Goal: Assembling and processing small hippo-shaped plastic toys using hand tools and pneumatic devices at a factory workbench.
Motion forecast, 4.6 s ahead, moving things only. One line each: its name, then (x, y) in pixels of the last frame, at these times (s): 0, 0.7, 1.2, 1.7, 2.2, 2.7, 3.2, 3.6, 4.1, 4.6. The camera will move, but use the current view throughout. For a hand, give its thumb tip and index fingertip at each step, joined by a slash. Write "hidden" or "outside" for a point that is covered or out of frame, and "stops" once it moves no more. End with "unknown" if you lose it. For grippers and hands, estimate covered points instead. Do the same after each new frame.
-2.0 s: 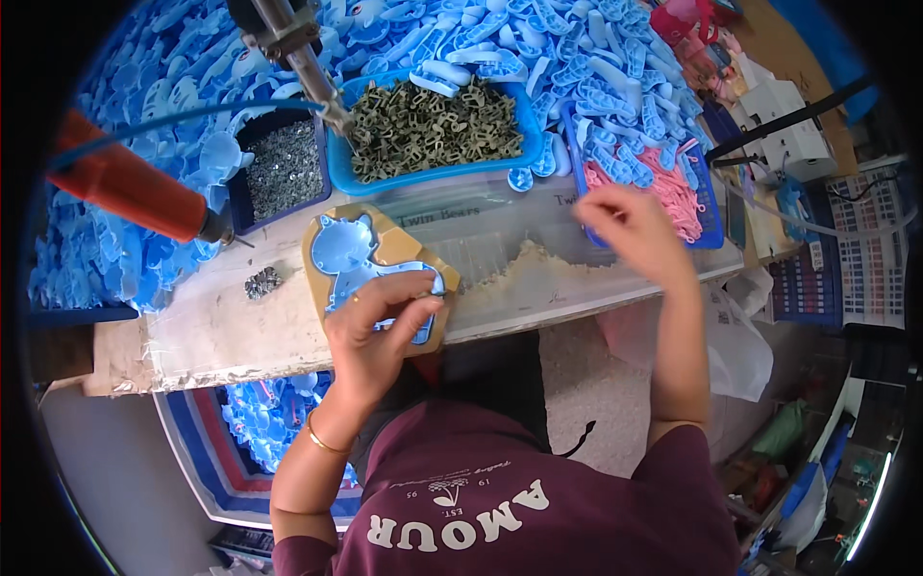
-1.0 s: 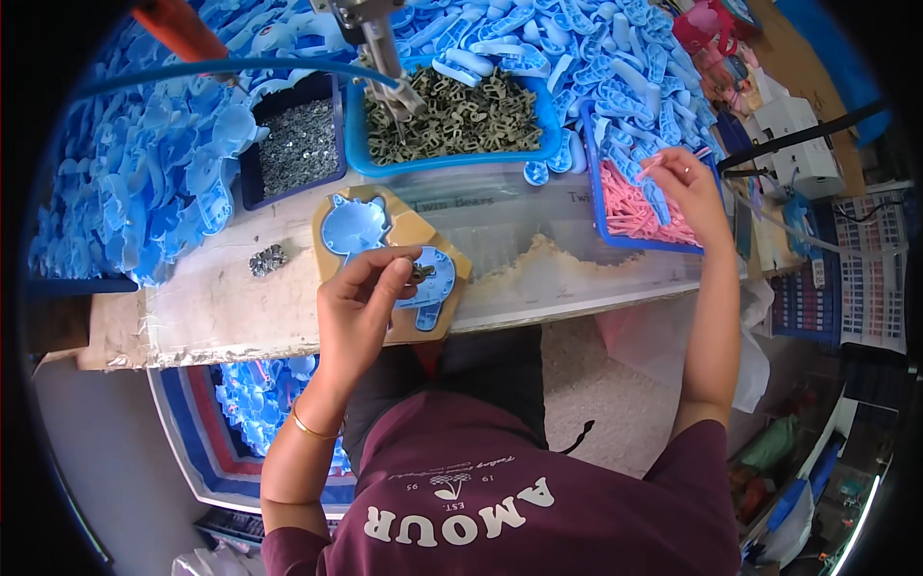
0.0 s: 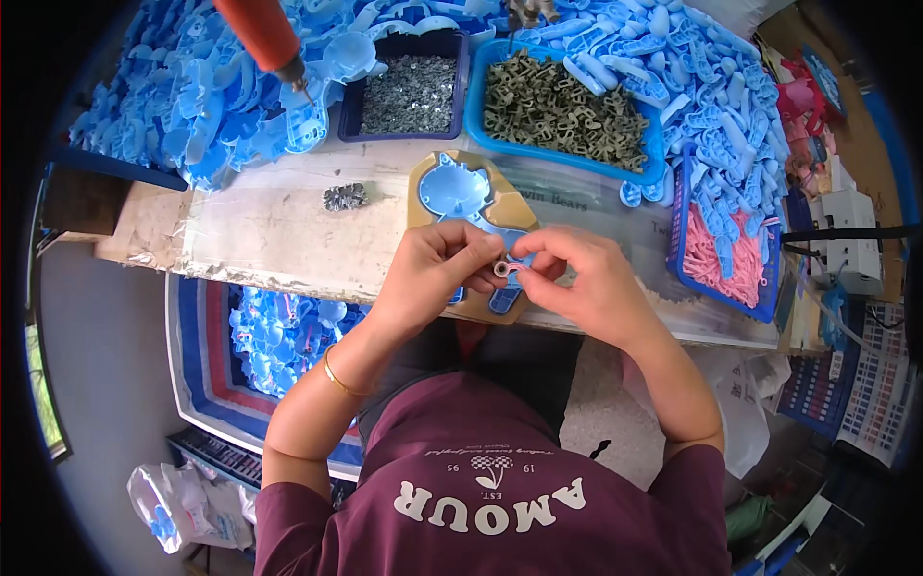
pink plastic lever: (515, 266) (467, 252) (477, 252) (487, 253) (475, 253) stops
small olive plastic clip: (499, 259) (456, 242) hidden hidden hidden (433, 242) (433, 242) (433, 242) hidden hidden
orange electric screwdriver: (260, 26) (260, 26) (260, 26) (260, 26) (333, 2) outside outside (511, 20) (548, 51) (590, 111)
left hand: (493, 238)/(496, 258) (421, 235)/(427, 223) (451, 286)/(458, 254) (449, 285)/(465, 254) (450, 276)/(459, 245) (431, 115)/(431, 109) (414, 112)/(413, 115) (472, 197)/(462, 183) (500, 246)/(496, 229) (501, 284)/(502, 247)
right hand: (521, 277)/(522, 254) (470, 256)/(482, 249) (478, 250)/(482, 246) (512, 268)/(517, 258) (424, 168)/(438, 103) (364, 17)/outside (422, 54)/outside (438, 100)/(436, 47) (450, 126)/(448, 87) (512, 180)/(512, 143)

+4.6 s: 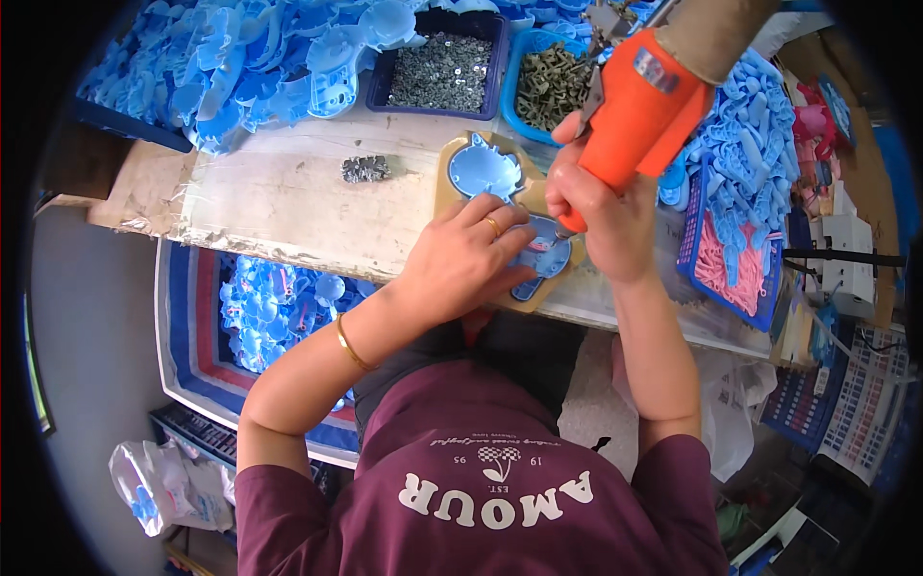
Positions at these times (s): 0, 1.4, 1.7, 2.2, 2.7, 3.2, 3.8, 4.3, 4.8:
blue hippo body shell: (508, 213) (508, 213) (508, 213) (508, 213) (521, 216) (290, 343) hidden hidden hidden
pink plastic lever: (538, 245) (538, 245) (538, 245) (538, 245) (545, 242) (302, 363) hidden hidden hidden
orange electric screwdriver: (637, 112) outside stops
black and silver pneumatic screwdriver: (613, 26) (613, 26) (628, 24) (579, 131) (647, 67) outside stops
blue hippo leg piece: hidden hidden hidden hidden hidden hidden (630, 220) (545, 249) (536, 260)
left hand: (521, 272)/(527, 234) (487, 276)/(505, 249) (489, 279)/(510, 242) (492, 279)/(503, 240) (492, 276)/(501, 245) (265, 382)/(260, 359) (470, 306)/(485, 261) (506, 285)/(519, 256) (518, 315)/(537, 277)

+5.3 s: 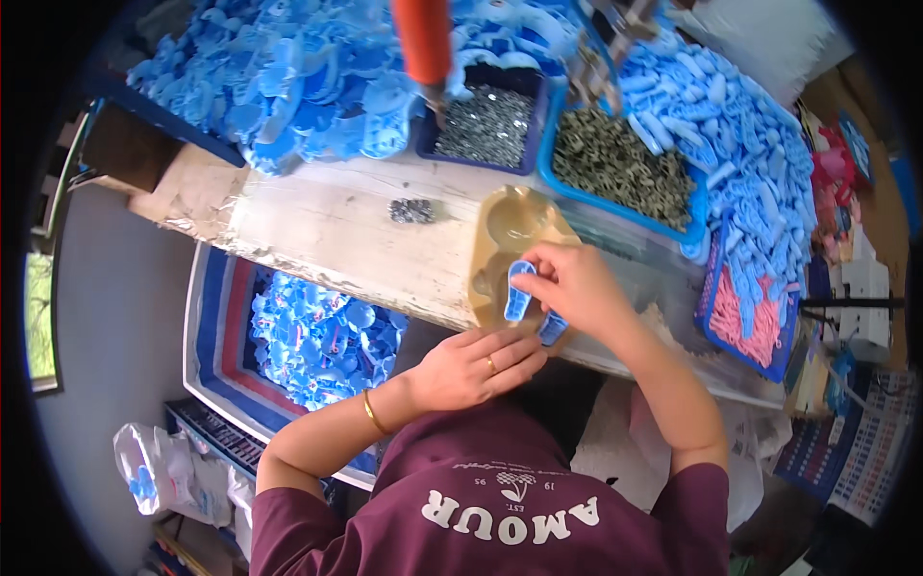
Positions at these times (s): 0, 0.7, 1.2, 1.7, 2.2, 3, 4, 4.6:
blue hippo leg piece: (519, 291) (508, 314) stops
blue hippo body shell: hidden (421, 180) (529, 261) (538, 264) (541, 264) (529, 257) stops
small olive plastic clip: hidden hidden hidden hidden hidden (624, 160) (574, 294) (570, 302)
left hand: (513, 366)/(542, 346) (450, 259)/(460, 243) (492, 306)/(482, 230) (540, 331)/(553, 262) (541, 331)/(554, 264) (543, 315)/(552, 263) (571, 291)/(572, 279) (564, 302)/(563, 291)
right hand: (518, 281)/(527, 272) (504, 252)/(506, 241) (562, 277)/(560, 255) (567, 330)/(576, 270) (567, 326)/(575, 273) (601, 164)/(600, 169) (722, 300)/(725, 289) (719, 291)/(723, 285)

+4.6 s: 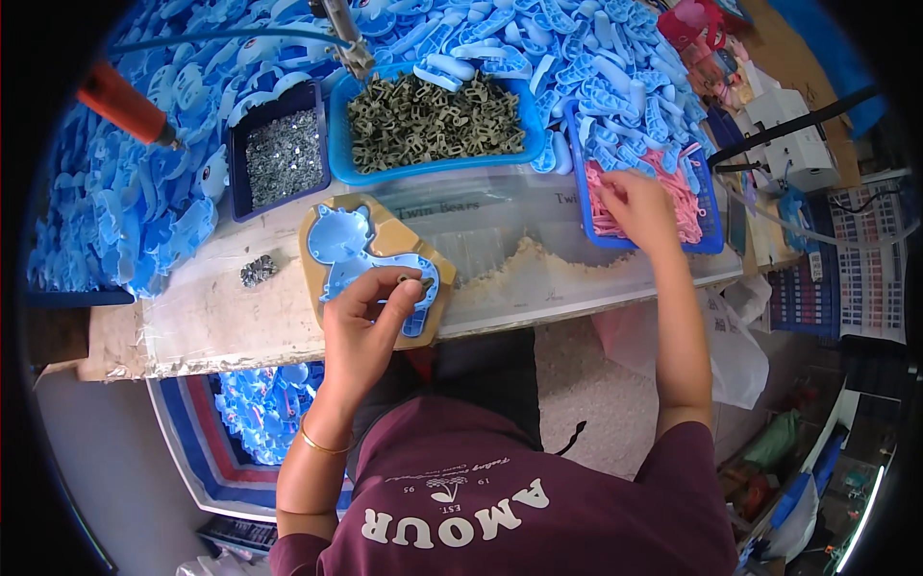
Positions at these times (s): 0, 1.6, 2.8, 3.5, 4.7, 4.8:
orange electric screwdriver: (123, 104) (123, 104) (123, 104) (123, 104) (189, 110) (196, 109)
small olive plastic clip: (423, 284) (410, 286) (375, 272) hidden (319, 294) (319, 294)
pink plastic lever: (603, 184) (407, 297) (373, 284) (393, 281) (405, 279) (405, 279)
left hand: (413, 288)/(413, 276) (391, 278)/(396, 290) (322, 285)/(323, 277) (372, 318)/(367, 294) (298, 181)/(292, 183) (306, 172)/(298, 169)
right hand: (605, 190)/(608, 182) (417, 297)/(422, 282) (381, 288)/(381, 278) (423, 284)/(423, 274) (168, 122)/(185, 85) (179, 132)/(191, 94)

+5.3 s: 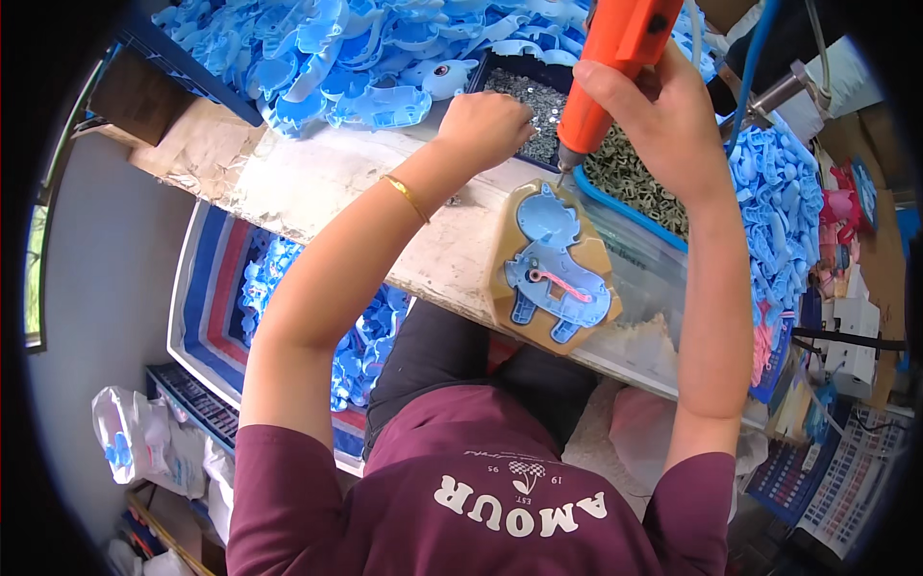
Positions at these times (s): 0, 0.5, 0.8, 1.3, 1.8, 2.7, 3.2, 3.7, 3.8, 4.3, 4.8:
orange electric screwdriver: (617, 58) (670, 102) (703, 144) (716, 178) (700, 213) (695, 216) (703, 221) (703, 220) (705, 228) (698, 210) (500, 35)
left hand: (525, 135)/(510, 134) (552, 246)/(552, 236) (564, 281)/(567, 265) (576, 310)/(576, 291) (559, 317)/(566, 296) (559, 317)/(565, 293) (561, 317)/(565, 293) (561, 316)/(564, 292) (561, 316)/(565, 293) (558, 313)/(570, 289) (528, 336)/(552, 320)
right hand: (583, 73)/(591, 52) (622, 141)/(595, 89) (625, 174)/(599, 135) (627, 220)/(613, 182) (626, 230)/(626, 208) (622, 235)/(622, 207) (626, 240)/(626, 213) (630, 239)/(630, 212) (629, 241)/(627, 224) (632, 230)/(631, 208) unknown

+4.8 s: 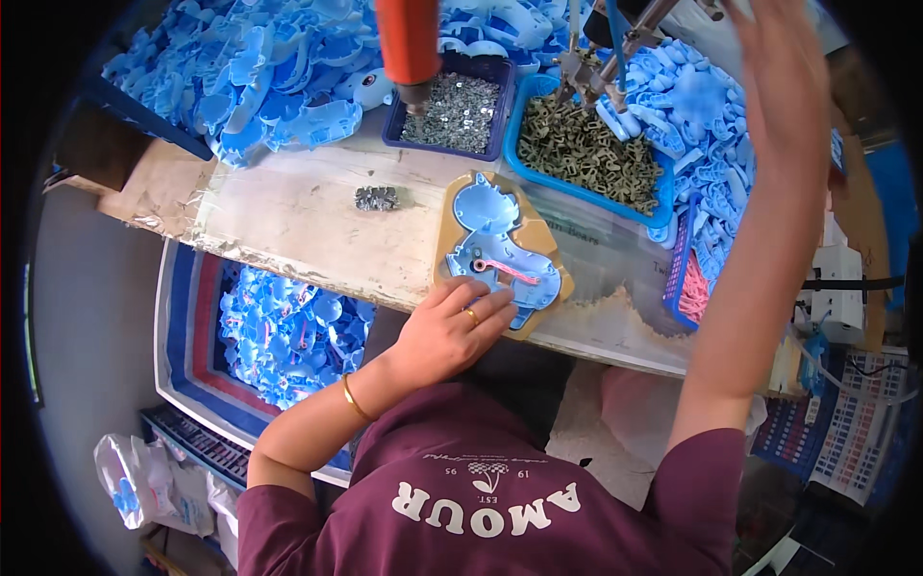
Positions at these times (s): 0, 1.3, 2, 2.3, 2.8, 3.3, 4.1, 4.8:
black and silver pneumatic screwdriver: (613, 36) (675, 75) outside stops
blue hippo leg piece: hidden hidden hidden (576, 241) (519, 284) (470, 270) (529, 288) (527, 298)
blue hippo leg piece: hidden hidden hidden hidden hidden (745, 177) (561, 268) (480, 280)
left hand: (490, 327)/(511, 308) (481, 310)/(504, 285) (322, 322)/(323, 276) (499, 307)/(554, 275) (493, 323)/(523, 302) (450, 315)/(473, 285) (515, 345)/(537, 312) (469, 340)/(485, 312)
right hand: outside outside (669, 118)/(668, 100) (592, 233)/(579, 222) (749, 164)/(757, 163) (738, 168)/(748, 167) (555, 266)/(555, 240) (516, 317)/(523, 288)

